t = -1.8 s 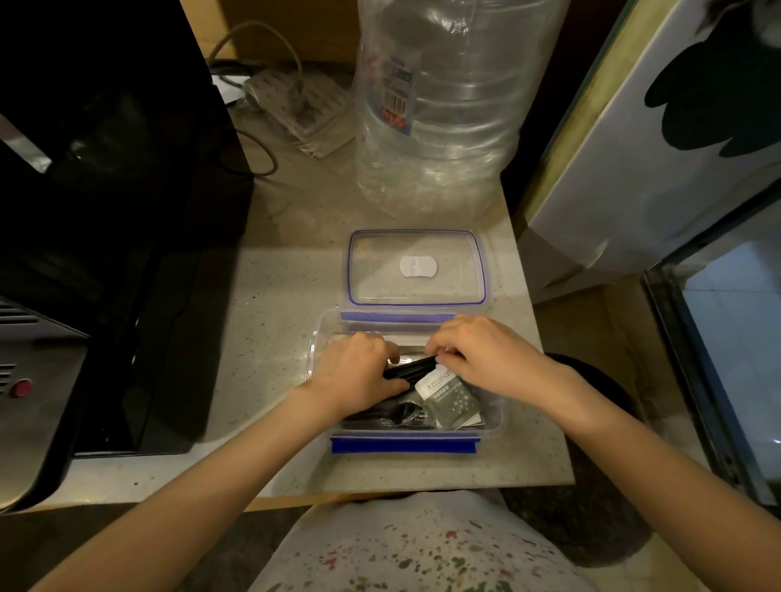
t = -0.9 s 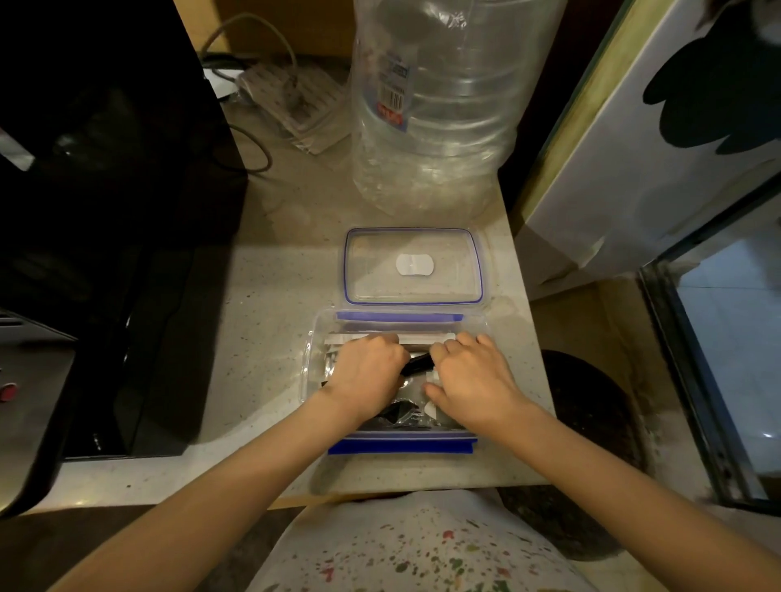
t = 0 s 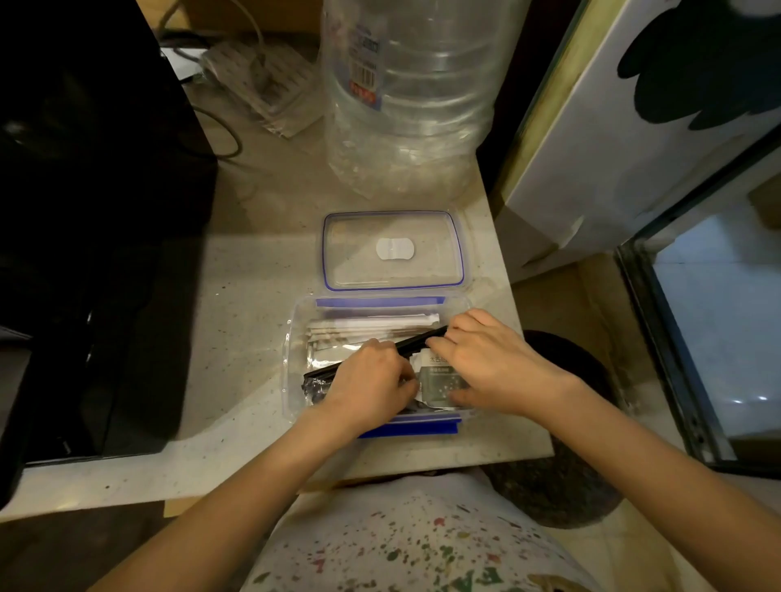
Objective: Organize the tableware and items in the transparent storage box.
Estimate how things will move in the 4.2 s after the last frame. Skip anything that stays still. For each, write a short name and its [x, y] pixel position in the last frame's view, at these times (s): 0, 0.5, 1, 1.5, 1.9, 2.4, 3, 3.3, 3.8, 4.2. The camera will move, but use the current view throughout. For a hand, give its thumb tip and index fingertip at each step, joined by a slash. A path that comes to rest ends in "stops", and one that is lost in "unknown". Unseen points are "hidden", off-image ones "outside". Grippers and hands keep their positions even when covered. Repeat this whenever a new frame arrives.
bundle of black straws: [381, 352] [382, 348] [415, 342] [392, 352] [372, 360] [369, 361] [369, 360] [377, 359] [381, 356] [384, 353]
black sporks in clear wrappers: [354, 397] [352, 392] [378, 399] [377, 400] [364, 398] [362, 400] [368, 402] stops
left hand: [418, 372]/[418, 372] [417, 386]/[421, 388] [418, 365]/[414, 365] [383, 367]/[384, 364] [343, 368]/[347, 369] [347, 373]/[351, 387] [353, 374]/[352, 388] [346, 376]/[350, 378] [371, 360]/[366, 344] [368, 356]/[366, 344]
right hand: [436, 386]/[424, 342] [444, 364]/[446, 351] [436, 352]/[438, 351] [415, 351]/[417, 343] [383, 382]/[381, 368] [379, 403]/[386, 403] [372, 374]/[375, 374] [401, 341]/[393, 337] [399, 358]/[408, 354] [409, 342]/[415, 341]

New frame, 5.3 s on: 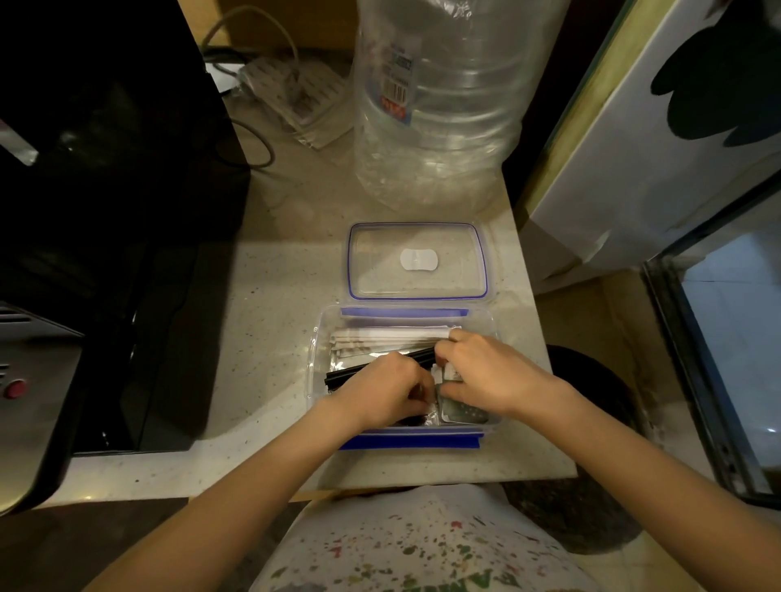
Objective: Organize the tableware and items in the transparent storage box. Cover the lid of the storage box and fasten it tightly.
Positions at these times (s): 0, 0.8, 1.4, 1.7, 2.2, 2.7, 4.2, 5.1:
clear lid with blue seal: [417, 260] [417, 260] [417, 260] [417, 260] [417, 260] [417, 260] [417, 260] [416, 204]
bundle of black straws: [384, 363] [398, 366] [389, 370] [385, 371] [384, 361] [397, 365] [414, 363] [414, 363]
small green and white packet: [461, 400] [444, 389] [470, 396] stops
black sporks in clear wrappers: [408, 419] [388, 411] stops
left hand: [428, 402]/[430, 403] [349, 389]/[359, 391] [346, 350]/[364, 347] [335, 326]/[343, 322] [357, 344]/[362, 338] [368, 366]/[373, 359] [364, 285]/[349, 294] [314, 229]/[309, 218]
right hand: [431, 381]/[433, 359] [429, 399]/[425, 350] [403, 363]/[398, 343] [400, 366]/[396, 355] [401, 352]/[394, 346] [413, 359]/[405, 347] [474, 291]/[476, 293] [515, 214]/[504, 211]

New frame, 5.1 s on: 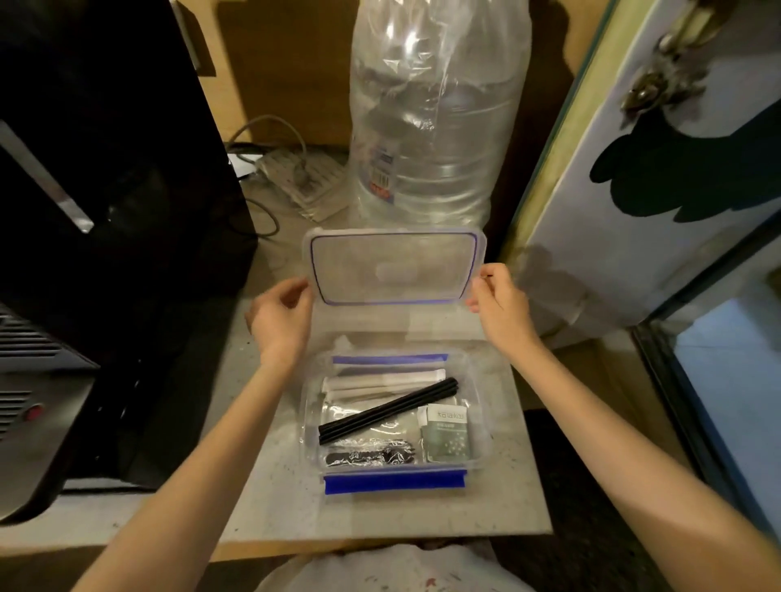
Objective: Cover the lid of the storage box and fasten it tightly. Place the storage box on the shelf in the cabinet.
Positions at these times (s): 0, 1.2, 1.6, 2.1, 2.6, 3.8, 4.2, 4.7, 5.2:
clear storage box with blue latches: [393, 421] [393, 421] [393, 421] [393, 421] [393, 421] [393, 421] [393, 421] [396, 373] [395, 359]
clear lid with blue seal: [394, 267] [395, 398] [395, 404] [395, 402] [396, 401] [397, 404] [397, 404] [396, 363] [394, 344]
bundle of black straws: [389, 410] [389, 410] [389, 410] [389, 410] [389, 410] [389, 410] [389, 410] [393, 373] [396, 358]
small green and white packet: [444, 433] [444, 433] [444, 433] [444, 433] [444, 433] [444, 433] [444, 433] [419, 417] [376, 403]
black sporks in clear wrappers: [371, 455] [371, 455] [371, 455] [371, 455] [371, 455] [371, 455] [371, 455] [365, 399] [359, 346]
left hand: [305, 287]/[302, 278] [317, 404]/[302, 380] [407, 503]/[390, 445] [384, 502]/[385, 438] [385, 482]/[390, 443] [392, 361]/[369, 334] [381, 355]/[376, 340] [358, 333]/[340, 297] [363, 437]/[342, 322]
right hand: [479, 276]/[472, 274] [463, 396]/[464, 357] [409, 482]/[406, 434] [413, 498]/[408, 438] [419, 470]/[409, 440] [399, 354]/[399, 335] [399, 349]/[395, 341] [432, 328]/[438, 317] [451, 347]/[446, 340]

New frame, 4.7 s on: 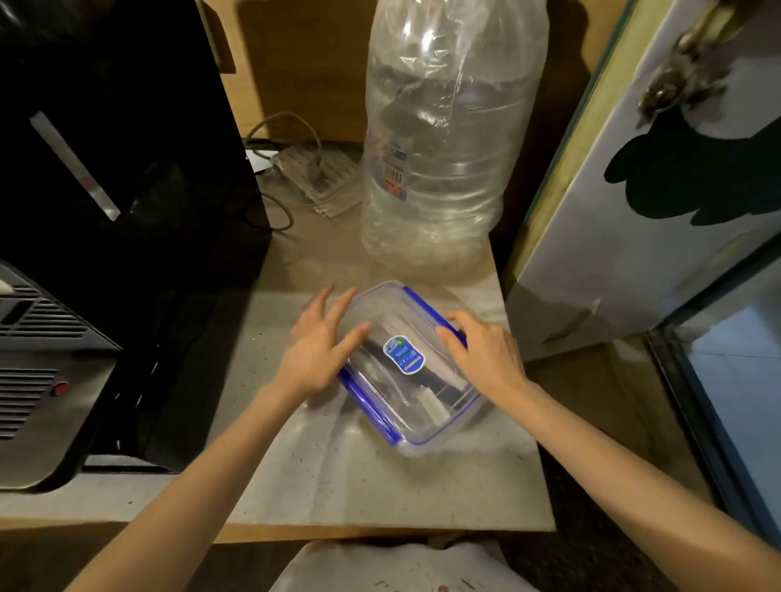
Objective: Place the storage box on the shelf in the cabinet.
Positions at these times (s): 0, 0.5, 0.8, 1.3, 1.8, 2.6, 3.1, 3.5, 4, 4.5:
clear storage box with blue latches: [404, 366] [403, 351] [418, 297] [489, 4] hidden hidden hidden hidden hidden hidden
clear lid with blue seal: [404, 356] [403, 338] [417, 275] outside hidden hidden hidden hidden hidden hidden
bundle of black straws: [402, 366] [405, 352] [419, 300] [532, 73] hidden hidden hidden hidden hidden hidden
small green and white packet: [426, 408] [385, 390] [399, 330] [443, 41] hidden hidden hidden hidden hidden hidden
black sporks in clear wrappers: [371, 392] [367, 341] [374, 290] hidden hidden hidden hidden hidden hidden hidden
left hand: [368, 325]/[352, 290] [370, 426]/[353, 314] [387, 379]/[362, 262] [422, 30]/outside unknown
right hand: [440, 323]/[447, 313] [459, 342]/[455, 336] [486, 283]/[477, 274] outside unknown

